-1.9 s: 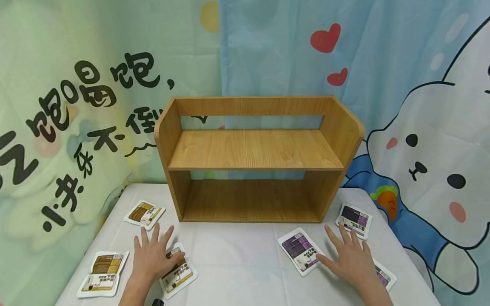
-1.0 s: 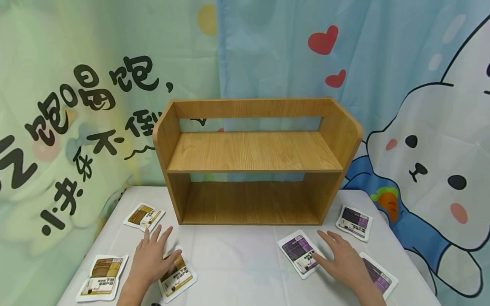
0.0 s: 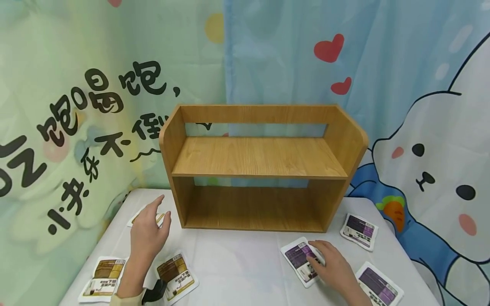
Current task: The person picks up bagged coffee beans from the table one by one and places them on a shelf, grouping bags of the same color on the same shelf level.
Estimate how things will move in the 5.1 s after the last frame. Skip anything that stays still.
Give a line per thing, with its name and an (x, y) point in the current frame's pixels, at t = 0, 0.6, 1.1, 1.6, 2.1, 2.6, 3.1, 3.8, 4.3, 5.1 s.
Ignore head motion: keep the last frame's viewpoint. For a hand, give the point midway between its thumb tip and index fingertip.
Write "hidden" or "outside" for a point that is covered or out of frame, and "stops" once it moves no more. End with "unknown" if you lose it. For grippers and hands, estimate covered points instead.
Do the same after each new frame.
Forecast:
purple and white coffee bag: (304, 261) (304, 261) (304, 261) (303, 262) (303, 262) (303, 258) (285, 238) (256, 199) (236, 161) (214, 144)
left hand: (188, 201) (184, 160) (188, 132) (193, 129) stops
right hand: (320, 243) (314, 245) (312, 248) (311, 250) (311, 250) (309, 244) (296, 225) (271, 187) (253, 152) (233, 137)

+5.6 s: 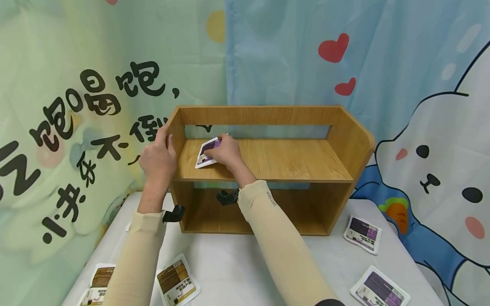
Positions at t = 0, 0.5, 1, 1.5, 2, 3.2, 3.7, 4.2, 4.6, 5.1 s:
purple and white coffee bag: (380, 291) (380, 291) (380, 291) (380, 291) (380, 291) (380, 291) (379, 293) (380, 293) (379, 290) (364, 253)
right hand: (231, 145) (231, 149) (230, 151) (238, 151) (270, 181) (398, 265) (385, 281) (385, 286) (384, 278) unknown

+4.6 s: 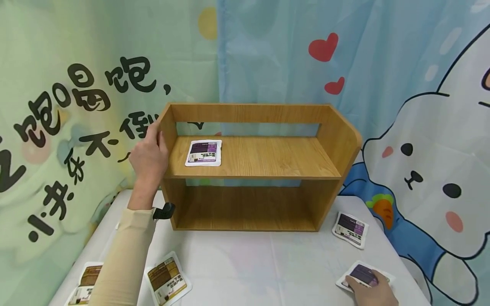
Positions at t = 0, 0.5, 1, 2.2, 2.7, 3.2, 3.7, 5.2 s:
purple and white coffee bag: (365, 281) (350, 245) (332, 201) (264, 141) (253, 142) (249, 149) stops

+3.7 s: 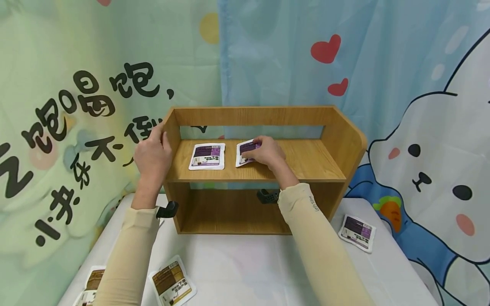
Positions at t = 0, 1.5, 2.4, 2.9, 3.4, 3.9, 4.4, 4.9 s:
purple and white coffee bag: (357, 233) (357, 233) (357, 233) (357, 233) (356, 232) (354, 234) (368, 232) (367, 231)
right hand: (264, 148) (277, 145) (386, 198) (371, 223) (367, 225) (367, 222) (375, 219) (372, 217)

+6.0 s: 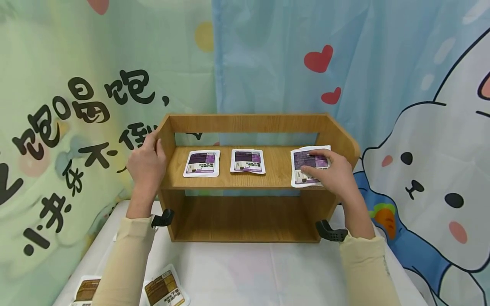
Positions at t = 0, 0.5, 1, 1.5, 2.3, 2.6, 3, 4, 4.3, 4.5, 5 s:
purple and white coffee bag: (311, 167) (296, 154) (292, 157) stops
left hand: (180, 135) (181, 135) (181, 136) (180, 136) (181, 136) (181, 136) (181, 136) (170, 161) (166, 201) (163, 227) (175, 263)
right hand: (318, 158) (305, 148) (300, 152) (299, 153) (302, 155) (305, 152) (337, 131) (355, 142) stops

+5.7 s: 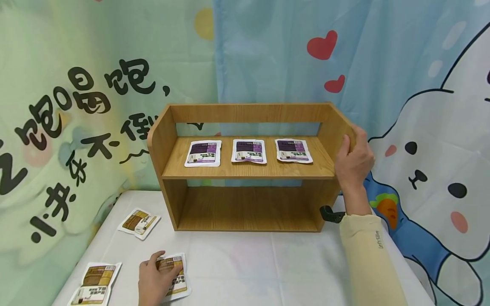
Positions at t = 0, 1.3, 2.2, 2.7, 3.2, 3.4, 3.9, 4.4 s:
yellow-brown and white coffee bag: (171, 277) (195, 248) (209, 216) (208, 207) (211, 202) (209, 202) stops
left hand: (193, 252) (218, 234) (229, 207) (230, 198) (233, 194) (231, 194) stops

